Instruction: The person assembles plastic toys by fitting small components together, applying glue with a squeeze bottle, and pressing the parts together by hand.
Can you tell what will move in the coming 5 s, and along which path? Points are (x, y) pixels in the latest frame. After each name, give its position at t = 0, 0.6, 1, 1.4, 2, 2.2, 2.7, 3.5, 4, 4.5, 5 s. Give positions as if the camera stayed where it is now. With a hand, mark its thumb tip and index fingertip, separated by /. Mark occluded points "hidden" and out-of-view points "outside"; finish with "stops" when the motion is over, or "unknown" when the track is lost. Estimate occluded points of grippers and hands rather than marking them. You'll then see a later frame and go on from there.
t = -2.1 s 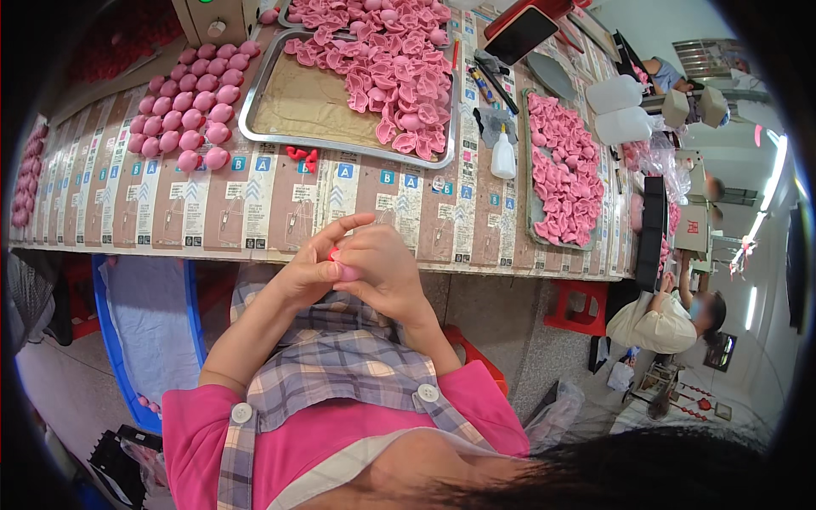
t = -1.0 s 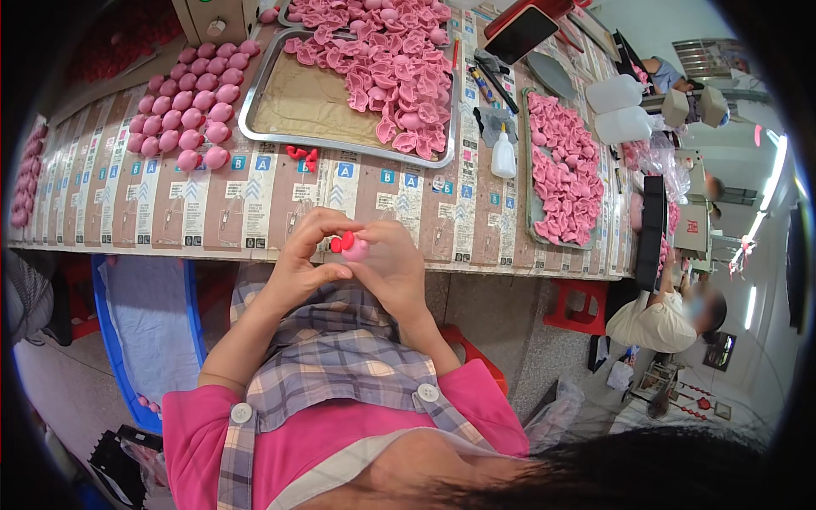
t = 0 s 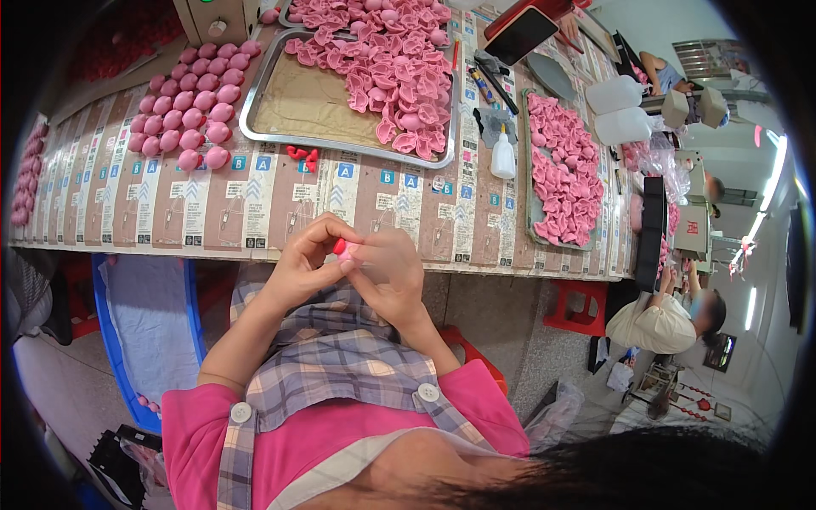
pink round toy with red part: (348, 252) (347, 253) (349, 253) (360, 238) (354, 250) (355, 251) (356, 251) (183, 172) (162, 164) stops
small red plastic piece: (296, 153) (296, 153) (296, 153) (296, 153) (296, 153) (296, 153) (296, 153) (296, 153) (296, 153) (360, 193) (373, 216)

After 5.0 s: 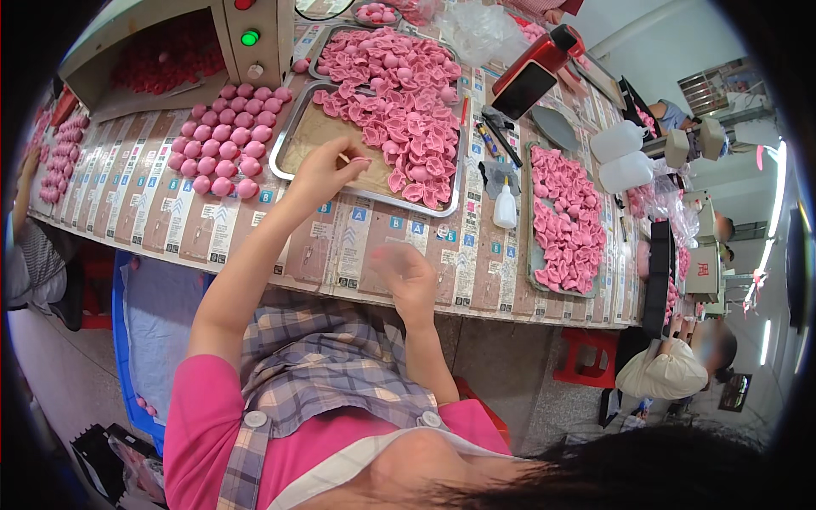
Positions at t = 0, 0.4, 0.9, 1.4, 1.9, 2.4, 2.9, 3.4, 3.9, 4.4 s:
pink plastic half shell: (360, 161) (353, 243) (349, 256) (356, 263) (355, 252) (343, 247) (363, 263) stops
small red plastic piece: (380, 254) (369, 250) (363, 260) (369, 259) (363, 261) (349, 257) (358, 274) stops
white squeeze glue bottle: (505, 208) (505, 208) (505, 208) (505, 208) (505, 208) (504, 200) (471, 256) (412, 284) (407, 285) (419, 279)
left hand: (364, 167)/(356, 159) (356, 249)/(362, 232) (349, 263)/(351, 247) (359, 272)/(362, 254) (361, 276)/(361, 236) (344, 262)/(350, 227) (359, 282)/(366, 249) (362, 288)/(370, 255) stops
right hand: (375, 260)/(378, 249) (374, 257)/(377, 242) (368, 265)/(367, 249) (370, 265)/(370, 252) (377, 261)/(384, 247) (496, 203)/(512, 212) (469, 264)/(492, 247) (388, 295)/(428, 266) (381, 294)/(421, 265) (401, 284)/(439, 262)

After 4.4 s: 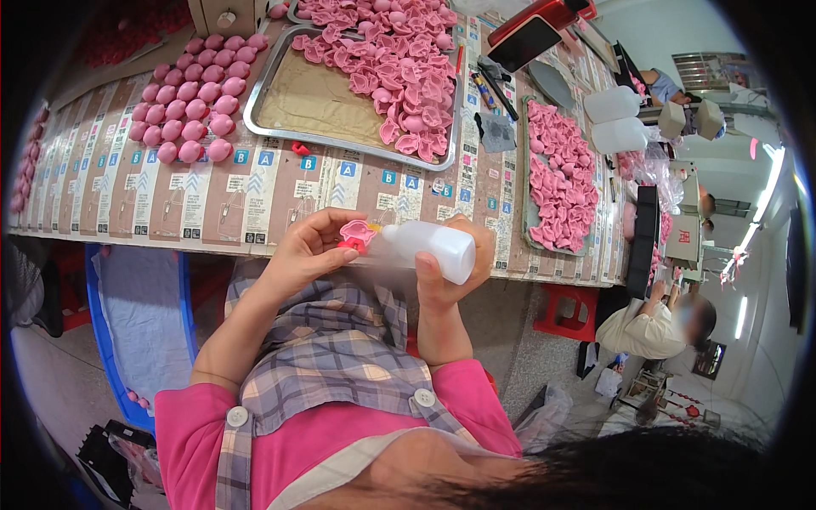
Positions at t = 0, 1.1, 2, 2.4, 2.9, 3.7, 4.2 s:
pink plastic half shell: (357, 232) (351, 228) (350, 221) (355, 225) (353, 227) (351, 224) (337, 220)
small red plastic piece: (353, 245) (348, 240) (346, 235) (349, 239) (347, 239) (345, 237) (334, 234)
white squeeze glue bottle: (431, 247) (436, 251) (509, 206) (466, 249) (433, 254) (447, 242) (507, 162)
left hand: (356, 252)/(365, 218) (350, 249)/(353, 211) (345, 238)/(353, 205) (350, 243)/(359, 209) (347, 244)/(359, 211) (347, 241)/(355, 210) (334, 237)/(343, 205)
right hand: (409, 253)/(448, 227) (409, 255)/(453, 233) (509, 209)/(516, 203) (473, 263)/(485, 233) (423, 262)/(450, 237) (433, 244)/(458, 226) (498, 160)/(515, 159)

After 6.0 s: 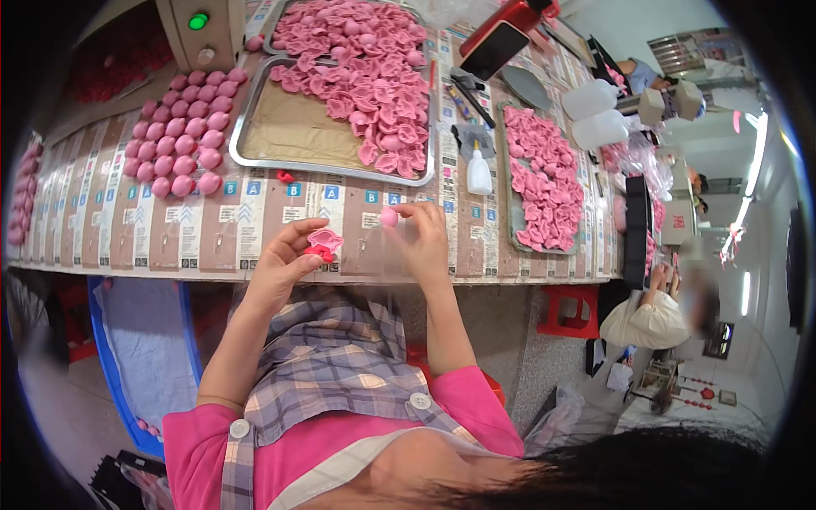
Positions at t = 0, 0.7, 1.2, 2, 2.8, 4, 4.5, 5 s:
pink plastic half shell: (325, 238) (332, 250) (329, 262) (324, 270) (327, 271) (337, 263) (341, 264) (339, 270)
small red plastic piece: (321, 252) (323, 259) (314, 260) hidden hidden (346, 250) (354, 255) (353, 259)
pink plastic half shell: (389, 218) (339, 255) (330, 258) (325, 266) (329, 270) (338, 262) (342, 263) (341, 269)
left hand: (320, 255)/(322, 219) (332, 266)/(336, 236) (332, 276)/(332, 222) (310, 269)/(343, 222) (317, 262)/(347, 225) (336, 278)/(340, 242) (339, 278)/(342, 246) (337, 278)/(344, 258)
right hand: (389, 229)/(398, 209) (347, 267)/(346, 240) (339, 280)/(345, 234) (319, 288)/(323, 249) (325, 288)/(328, 255) (343, 267)/(333, 239) (343, 270)/(335, 243) (339, 275)/(336, 248)

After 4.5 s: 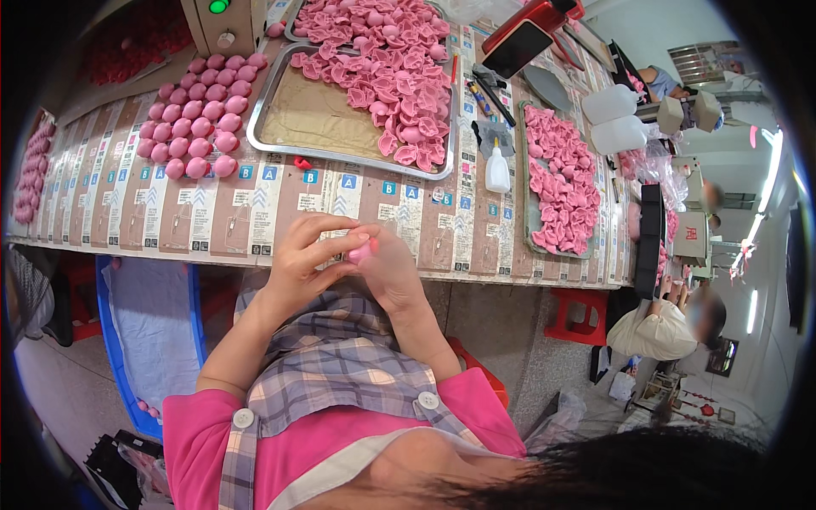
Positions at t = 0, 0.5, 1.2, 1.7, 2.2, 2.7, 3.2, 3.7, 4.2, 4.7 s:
pink plastic half shell: (358, 254) (357, 260) (354, 259) (353, 261) (354, 264) (354, 264) (353, 264) (339, 253) (142, 201) (154, 179)
small red plastic piece: (372, 245) (371, 250) (368, 253) (365, 249) (366, 251) (367, 252) (366, 254) (353, 243) hidden hidden
pink plastic half shell: (360, 252) (358, 258) (355, 258) (355, 260) (355, 262) (356, 263) (354, 263) (338, 250) (141, 199) (155, 175)
left hand: (355, 268)/(361, 236) (353, 267)/(363, 247) (350, 266)/(356, 245) (348, 263)/(354, 244) (351, 268)/(357, 246) (350, 270)/(357, 247) (350, 270)/(356, 249) (336, 262)/(333, 232) (150, 200)/(136, 181) (162, 183)/(153, 165)
right hand: (361, 260)/(353, 232) (356, 264)/(355, 237) (349, 270)/(353, 240) (348, 265)/(351, 240) (350, 267)/(355, 243) (351, 267)/(354, 244) (349, 271)/(352, 246) (343, 266)/(346, 227) (358, 233)/(356, 214) (348, 225)/(350, 208)

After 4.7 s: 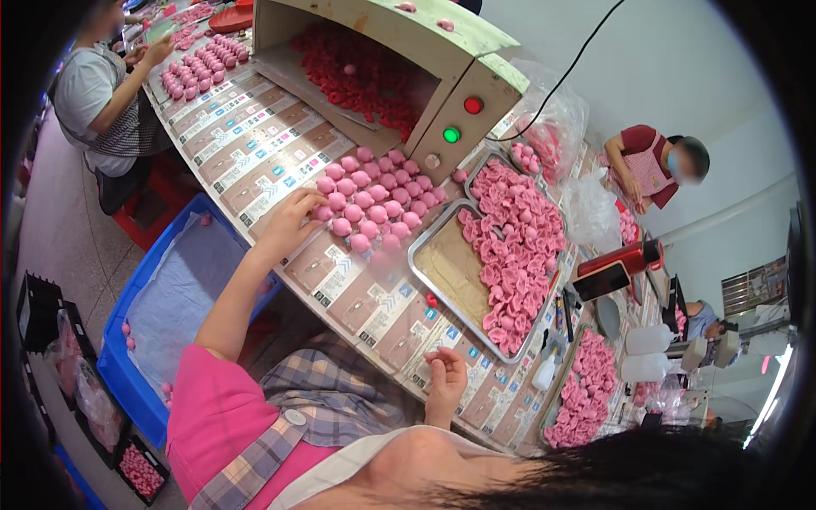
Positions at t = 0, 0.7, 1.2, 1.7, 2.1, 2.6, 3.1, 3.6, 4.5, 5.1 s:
small red plastic piece: (432, 301) (432, 301) (432, 301) (434, 309) (436, 316) (434, 320) (433, 324) (429, 325) (439, 341) (440, 349)
heap of pink plastic shells: (507, 280) (507, 280) (507, 280) (507, 280) (507, 280) (507, 280) (507, 280) (509, 292) (492, 294) (484, 281)
left hand: (322, 222)/(326, 203) (380, 109)/(386, 101) (364, 139)/(368, 131) (357, 158)/(362, 149) (311, 186)/(316, 174) (328, 218)/(334, 206) (470, 242)/(477, 236) (496, 283)/(506, 267) (502, 305)/(514, 291) (511, 331)/(518, 329)
right hand: (435, 361)/(442, 350) (417, 360)/(419, 359) (437, 316)/(442, 298) (434, 304)/(433, 290) (434, 315)/(437, 307) (427, 314)/(433, 312) (422, 323)/(431, 319) (420, 326)/(428, 323) (428, 348)/(437, 345) (430, 357)/(439, 353)

